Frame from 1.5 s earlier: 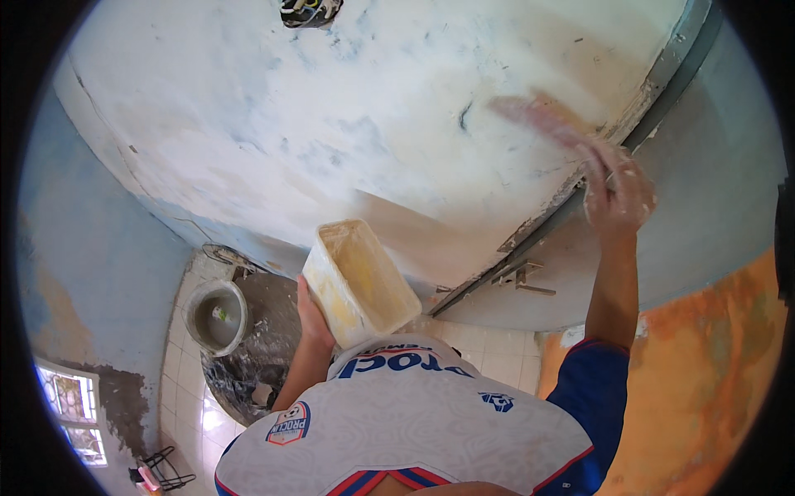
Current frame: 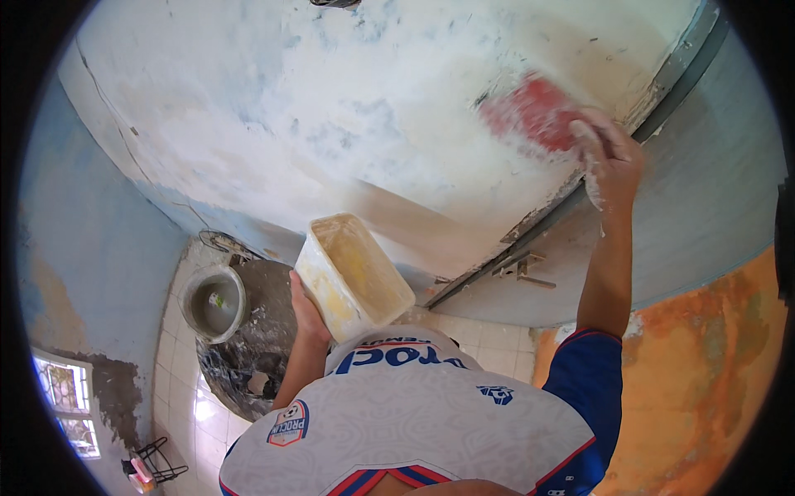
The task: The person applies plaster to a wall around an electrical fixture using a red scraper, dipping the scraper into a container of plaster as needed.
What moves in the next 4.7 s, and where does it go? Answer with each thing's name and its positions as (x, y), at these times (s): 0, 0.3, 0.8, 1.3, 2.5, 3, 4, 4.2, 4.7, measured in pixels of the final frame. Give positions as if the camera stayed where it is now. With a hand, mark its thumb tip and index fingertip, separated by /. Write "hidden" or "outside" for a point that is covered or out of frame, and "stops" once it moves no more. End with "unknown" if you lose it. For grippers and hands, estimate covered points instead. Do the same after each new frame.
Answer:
red plastic scraper: (533, 114) (535, 107) (547, 98) (458, 227) (322, 317) (359, 321) (531, 117) (541, 104) (545, 90)
rectangular white plaster tub: hidden (355, 276) (361, 269) (367, 260) (320, 291) (316, 300) (366, 287) (366, 292) (366, 284)
right hand: (582, 120)/(583, 111) (580, 107)/(581, 99) (579, 121)/(582, 110) (495, 232)/(492, 223) (346, 317)/(339, 308) (395, 323)/(393, 309) (572, 117)/(572, 105) (577, 107)/(578, 96) (582, 94)/(582, 85)

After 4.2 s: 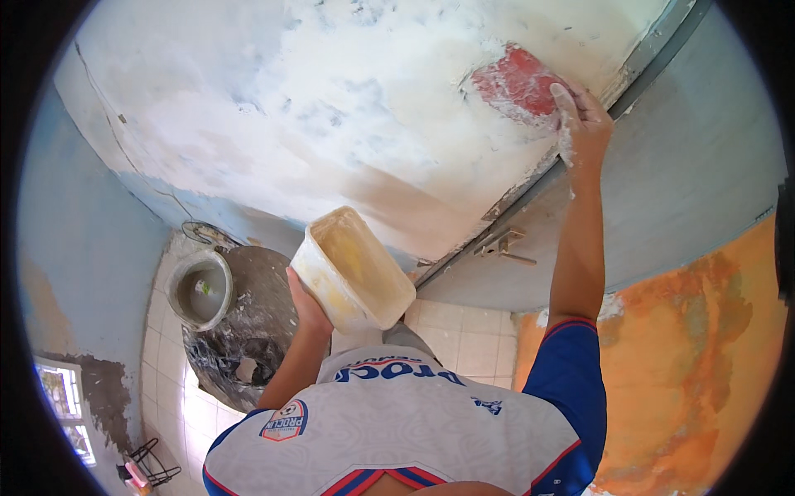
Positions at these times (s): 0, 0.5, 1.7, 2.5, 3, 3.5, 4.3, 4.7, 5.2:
red plastic scraper: (519, 86) (522, 73) (505, 88) (526, 89) (533, 82) (522, 110) (525, 108) (509, 105) (544, 86)
rectangular white plaster tub: (352, 269) (352, 261) (361, 227) (337, 207) (330, 203) (346, 208) (347, 217) (349, 214) (354, 214)
left hand: (288, 269)/(317, 251) (289, 266)/(317, 245) (297, 224)/(327, 204) (285, 207)/(312, 183) (277, 206)/(303, 182) (289, 212)/(312, 193) (287, 222)/(312, 201) (290, 219)/(316, 198) (293, 219)/(319, 199)
right hand: (552, 88)/(554, 79) (557, 76)/(557, 69) (550, 94)/(554, 85) (563, 90)/(566, 83) (564, 90)/(564, 85) (551, 140)/(554, 133) (561, 118)/(564, 107) (556, 112)/(561, 102) (566, 105)/(571, 96)

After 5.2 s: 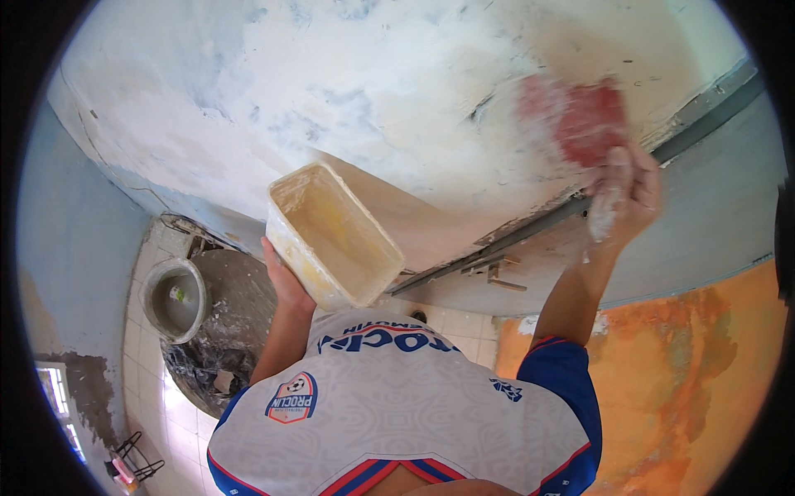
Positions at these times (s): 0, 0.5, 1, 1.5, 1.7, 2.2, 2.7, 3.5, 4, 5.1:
red plastic scraper: (575, 120) (573, 131) (568, 127) (547, 123) (545, 131) (555, 133) (555, 108) (554, 105) (568, 128) (513, 160)
rectangular white plaster tub: (334, 236) (338, 240) (343, 246) (343, 241) (344, 241) (345, 250) (344, 251) (346, 251) (343, 249) (336, 256)
right hand: (598, 148)/(605, 138) (594, 154)/(596, 146) (608, 140)/(610, 132) (599, 133)/(605, 124) (602, 142)/(609, 131) (605, 132)/(611, 123) (618, 122)/(625, 112) (621, 114)/(628, 105) (606, 156)/(613, 151) (523, 195)/(533, 188)

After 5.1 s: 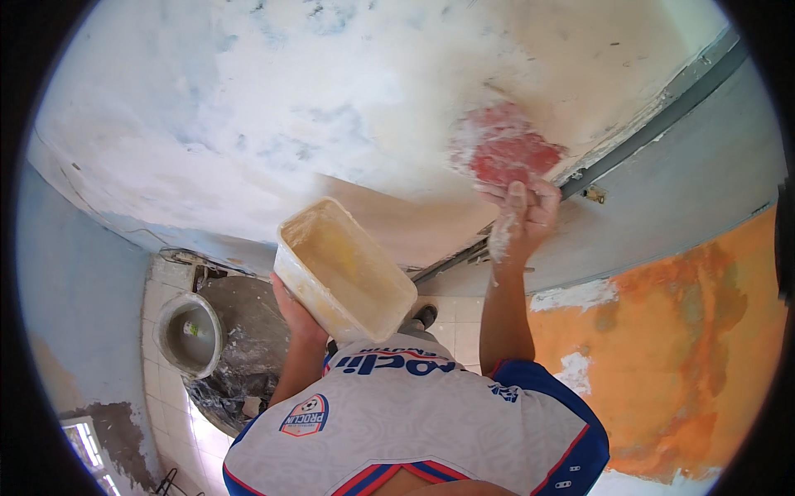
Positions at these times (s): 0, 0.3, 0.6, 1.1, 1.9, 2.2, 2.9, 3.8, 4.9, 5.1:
red plastic scraper: (507, 149) (496, 140) (497, 140) (529, 159) (555, 218) (553, 315) (510, 371) (416, 375) (534, 123) (539, 110)
rectangular white plaster tub: (344, 268) (347, 271) (347, 272) (347, 278) (360, 308) (384, 325) (460, 302) (361, 274) (407, 243) (406, 242)
left hand: (272, 275)/(301, 250) (275, 276)/(306, 251) (274, 278)/(304, 253) (276, 277)/(305, 252) (296, 315)/(330, 282) (286, 325)/(325, 284) (395, 241)/(444, 235) (273, 215)/(328, 216) (332, 251)/(370, 224) (326, 246)/(367, 220)
right hand: (521, 183)/(530, 174) (517, 183)/(528, 179) (514, 188)/(525, 185) (520, 203)/(533, 202) (579, 255)/(585, 241) (597, 339)/(610, 319) (544, 377)/(542, 376) (480, 364)/(474, 370) (582, 136)/(584, 122) (587, 126)/(590, 111)

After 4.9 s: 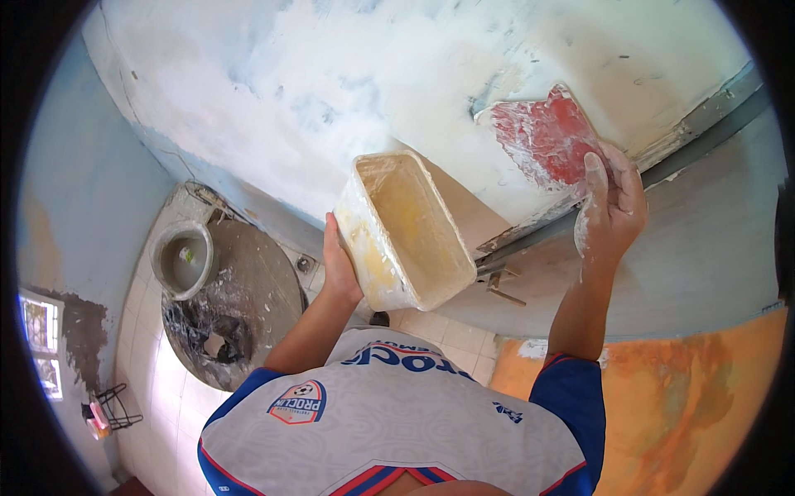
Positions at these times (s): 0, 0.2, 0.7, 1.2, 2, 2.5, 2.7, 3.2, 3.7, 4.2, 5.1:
red plastic scraper: (544, 136) (548, 121) (577, 114) (574, 108) (546, 104) (535, 120) (573, 111) (583, 107) (534, 112) (527, 130) (526, 134)
rectangular white plaster tub: (402, 231) (401, 230) (392, 240) (383, 243) (374, 241) (370, 238) (365, 238) (366, 239) stops
left hand: (330, 215)/(374, 203) (326, 208)/(372, 198) (321, 214)/(366, 205) (313, 219)/(355, 208) (303, 218)/(345, 207) (300, 216)/(341, 206) (297, 215)/(337, 205) unknown
right hand: (590, 159)/(596, 146) (594, 145)/(600, 131) (614, 135)/(616, 121) (611, 124)/(612, 111) (602, 124)/(604, 112) (592, 132)/(597, 120) (609, 134)/(612, 122) (616, 136)/(619, 127) (590, 126)/(596, 114) (585, 143)/(584, 131) (583, 149)/(588, 137)

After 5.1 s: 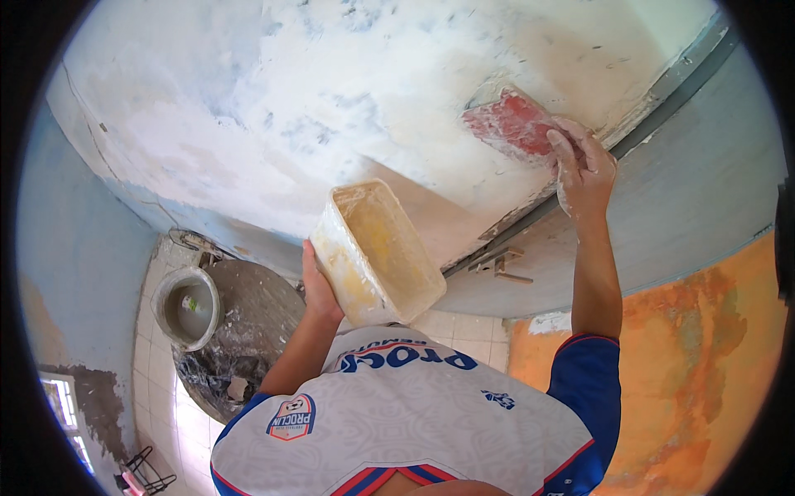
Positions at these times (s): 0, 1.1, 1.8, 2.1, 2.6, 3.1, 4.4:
red plastic scraper: (512, 124) (523, 111) (529, 121) (528, 106) (518, 114) (520, 124) (561, 92)
right hand: (564, 128)/(566, 117) (580, 124)/(581, 111) (574, 142)/(575, 126) (571, 116)/(571, 104) (561, 120)/(562, 108) (561, 128)/(562, 116) (605, 107)/(607, 95)

